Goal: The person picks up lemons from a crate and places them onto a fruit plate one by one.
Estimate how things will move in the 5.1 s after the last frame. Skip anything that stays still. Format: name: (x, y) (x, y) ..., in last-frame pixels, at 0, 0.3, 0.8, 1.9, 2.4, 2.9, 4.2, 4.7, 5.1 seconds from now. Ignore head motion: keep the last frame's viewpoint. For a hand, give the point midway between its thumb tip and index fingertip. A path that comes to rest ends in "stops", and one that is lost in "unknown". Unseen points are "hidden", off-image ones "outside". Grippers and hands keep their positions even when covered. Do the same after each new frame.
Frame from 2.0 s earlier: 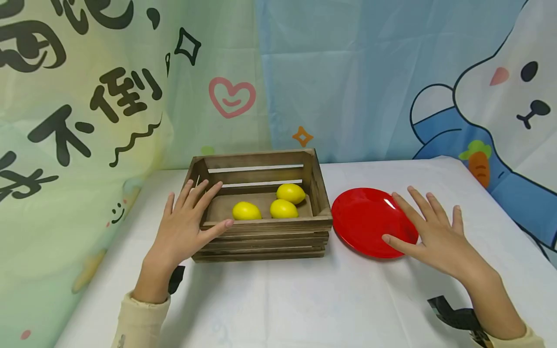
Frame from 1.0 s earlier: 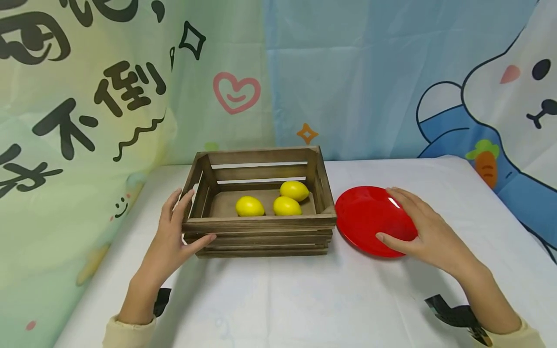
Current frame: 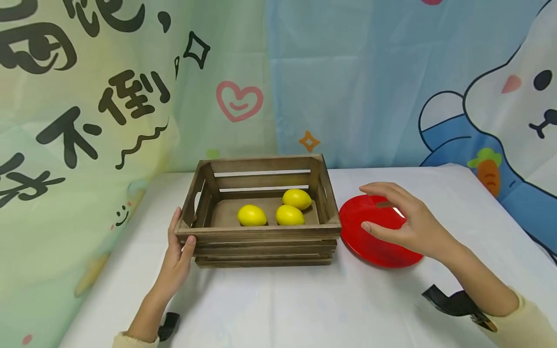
right hand: (371, 207) (360, 197) (337, 177) (279, 157) (258, 154) (247, 167) (254, 211) (256, 217) (257, 215)

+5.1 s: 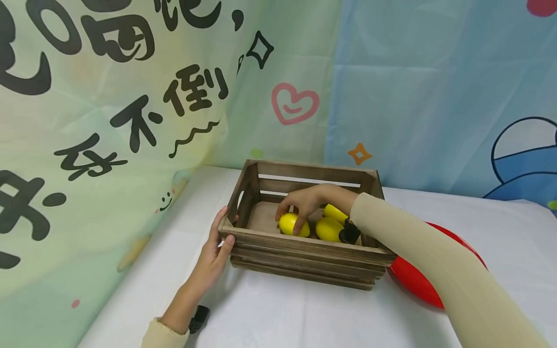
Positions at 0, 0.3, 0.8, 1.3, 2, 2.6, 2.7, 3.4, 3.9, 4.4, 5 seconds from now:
yellow lemon: (293, 225) (290, 222) (285, 212) (283, 202) (285, 190) (323, 176) (335, 178) (407, 186) (424, 211) (417, 231) (433, 243)
right hand: (295, 224) (292, 219) (288, 209) (286, 196) (289, 184) (325, 168) (336, 169) (405, 176) (423, 201) (419, 222) (431, 233)

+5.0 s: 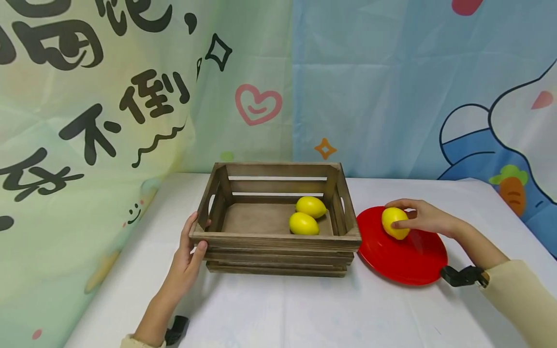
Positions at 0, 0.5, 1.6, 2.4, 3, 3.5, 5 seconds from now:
right hand: (395, 215) (399, 213) (399, 188) (361, 181) (316, 198) (311, 209) (311, 228)

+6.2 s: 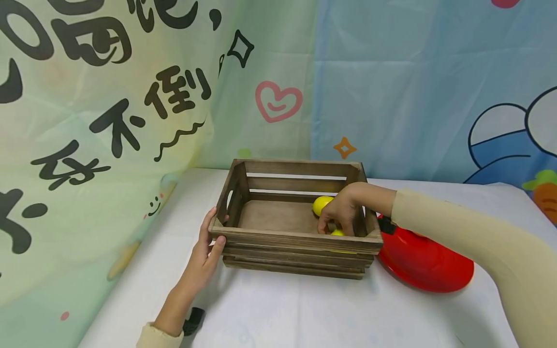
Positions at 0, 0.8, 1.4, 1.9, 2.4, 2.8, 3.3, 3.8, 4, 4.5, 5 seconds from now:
yellow lemon: (337, 233) (320, 227) (317, 217) (334, 189) (363, 180) (407, 193) (433, 228) (444, 251) (445, 252) (441, 250) (439, 247)
right hand: (350, 237) (329, 230) (325, 212) (346, 186) (378, 179) (420, 194) (444, 226) (455, 249) (456, 249) (454, 248) (453, 245)

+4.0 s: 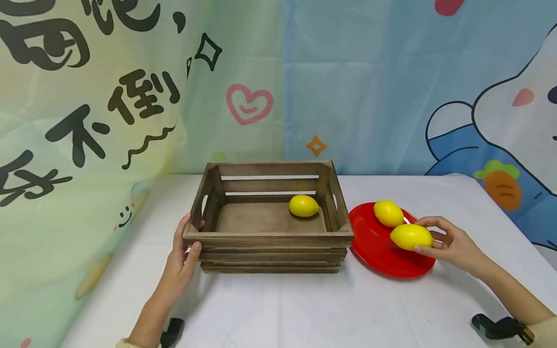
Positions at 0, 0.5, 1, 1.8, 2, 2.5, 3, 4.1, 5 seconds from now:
right hand: (422, 234) (420, 233) (419, 231) (420, 210) (415, 203) (384, 193) (349, 182) (304, 200) (307, 206)

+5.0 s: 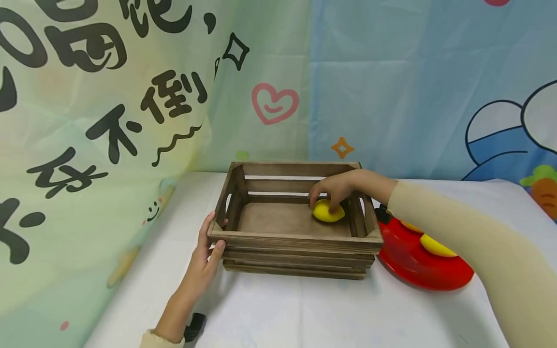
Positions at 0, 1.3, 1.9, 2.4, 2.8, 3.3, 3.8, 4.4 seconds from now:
yellow lemon: (328, 211) (326, 214) (315, 205) (322, 185) (349, 178) (387, 182) (410, 214) (403, 236)
right hand: (330, 209) (331, 219) (318, 205) (329, 184) (356, 176) (393, 180) (413, 211) (405, 234)

